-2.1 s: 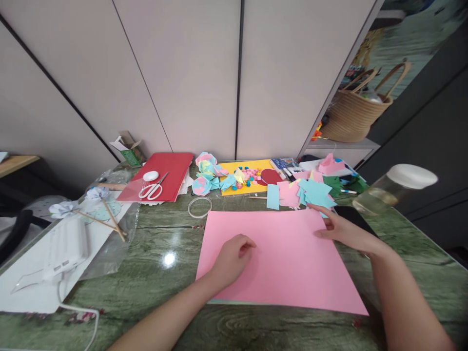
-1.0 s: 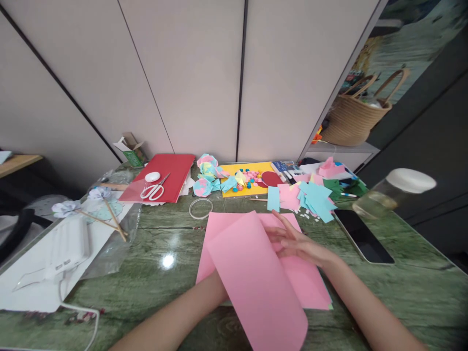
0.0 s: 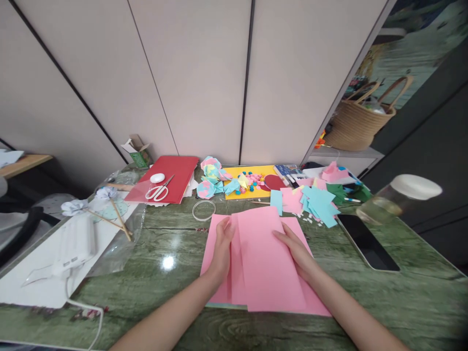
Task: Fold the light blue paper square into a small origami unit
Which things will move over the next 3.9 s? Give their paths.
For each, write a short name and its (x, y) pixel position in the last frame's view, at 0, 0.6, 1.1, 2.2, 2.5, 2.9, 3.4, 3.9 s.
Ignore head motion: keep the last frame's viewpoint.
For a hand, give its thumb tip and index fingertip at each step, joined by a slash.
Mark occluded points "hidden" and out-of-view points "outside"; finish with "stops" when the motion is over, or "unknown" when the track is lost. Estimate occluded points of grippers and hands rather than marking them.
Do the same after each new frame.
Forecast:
large pink paper sheet: (269, 259) (266, 264) (274, 265) (287, 274) stops
bunch of folded pink and light blue paper pieces: (225, 175) (225, 175) (225, 175) (244, 195) (252, 232) (252, 236) (250, 243) (249, 243)
left hand: (231, 228)/(230, 219) (248, 240)/(245, 229) (233, 228)/(236, 219) (239, 235)/(236, 222) (250, 242)/(247, 228) (252, 243)/(250, 237) (253, 247)/(250, 248) (251, 242)/(248, 242)
right hand: (277, 232)/(272, 219) (272, 238)/(271, 222) (281, 233)/(281, 216) (255, 191)/(256, 196) (264, 225)/(265, 228) (261, 228)/(260, 232) (258, 235)/(254, 239) (258, 233)/(256, 238)

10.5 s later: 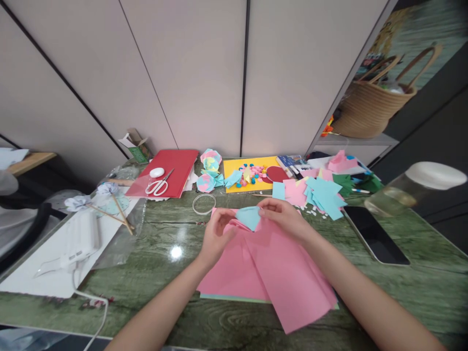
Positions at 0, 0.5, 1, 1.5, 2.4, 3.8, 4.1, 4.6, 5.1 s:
bunch of folded pink and light blue paper pieces: (246, 219) (250, 223) (250, 225) (253, 226) (253, 227) (254, 234) stops
left hand: (238, 227)/(234, 216) (242, 227)/(241, 225) (244, 227)/(241, 226) (246, 231)/(245, 229) (247, 234)/(247, 233) (252, 238)/(251, 237) (250, 236)/(248, 235) (251, 236)/(248, 235) (250, 234)/(245, 233)
right hand: (261, 212)/(258, 210) (259, 217)/(256, 213) (258, 219)/(254, 216) (260, 231)/(251, 216) (258, 234)/(246, 220) (253, 229)/(247, 226) (253, 225)/(241, 224) (263, 232)/(246, 221) (256, 229)/(245, 222)

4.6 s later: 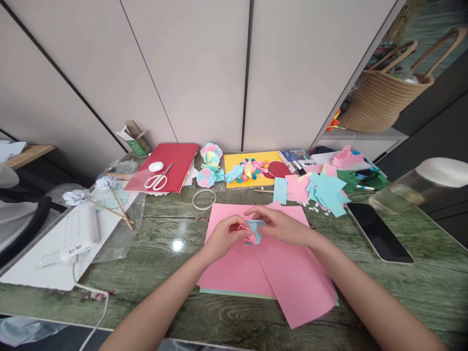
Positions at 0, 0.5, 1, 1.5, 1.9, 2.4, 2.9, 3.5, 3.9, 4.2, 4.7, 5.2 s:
bunch of folded pink and light blue paper pieces: (254, 231) (253, 231) (250, 233) (247, 233) (247, 234) (246, 234) (247, 235) (245, 236) (246, 237) (246, 238) (244, 235) (245, 233)
left hand: (251, 233)/(248, 232) (250, 231)/(245, 229) (252, 235)/(245, 226) (247, 228)/(244, 230) (246, 228)/(243, 232) (243, 227)/(246, 228) (244, 228)/(247, 229) (242, 229)/(245, 233) stops
right hand: (264, 229)/(247, 218) (257, 226)/(246, 219) (254, 229)/(244, 222) (252, 224)/(247, 225) (251, 225)/(247, 227) (251, 226)/(246, 228) (252, 227)/(250, 229) (253, 228)/(252, 232) (254, 230)/(255, 236) stops

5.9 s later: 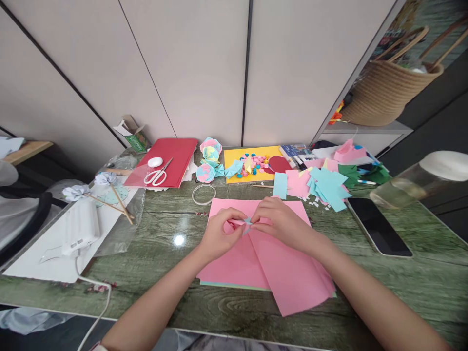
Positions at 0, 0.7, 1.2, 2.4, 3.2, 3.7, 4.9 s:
left hand: (242, 226)/(246, 220) (243, 228)/(248, 224) (237, 217)/(239, 213) (243, 225)/(240, 226) (246, 226)/(242, 229) (245, 223)/(243, 230) (234, 219)/(237, 209)
right hand: (252, 226)/(254, 226) (253, 230)/(257, 229) (259, 222)/(263, 222) (254, 224)/(250, 220) (254, 224)/(249, 226) (254, 224)/(250, 227) (258, 222)/(259, 223)

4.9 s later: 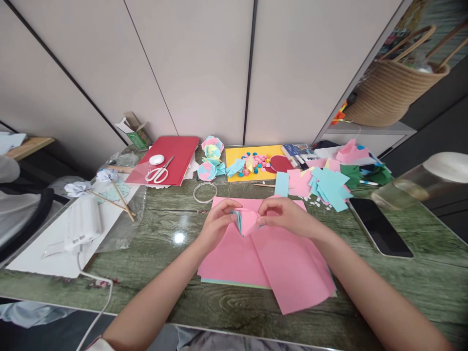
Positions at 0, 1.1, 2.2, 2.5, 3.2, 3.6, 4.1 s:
bunch of folded pink and light blue paper pieces: (246, 221) (245, 227) (240, 227) (240, 226) (243, 231) (241, 227) (241, 227)
left hand: (236, 217)/(239, 208) (244, 222)/(244, 214) (247, 224)/(248, 219) (245, 225)/(248, 219) (247, 230)/(252, 225) (245, 223)/(247, 218) (244, 223)/(248, 218)
right hand: (260, 220)/(261, 222) (257, 217)/(251, 218) (255, 226)/(249, 226) (255, 225)/(251, 227) (255, 229)/(259, 232) (257, 220)/(253, 223) (261, 222)/(258, 226)

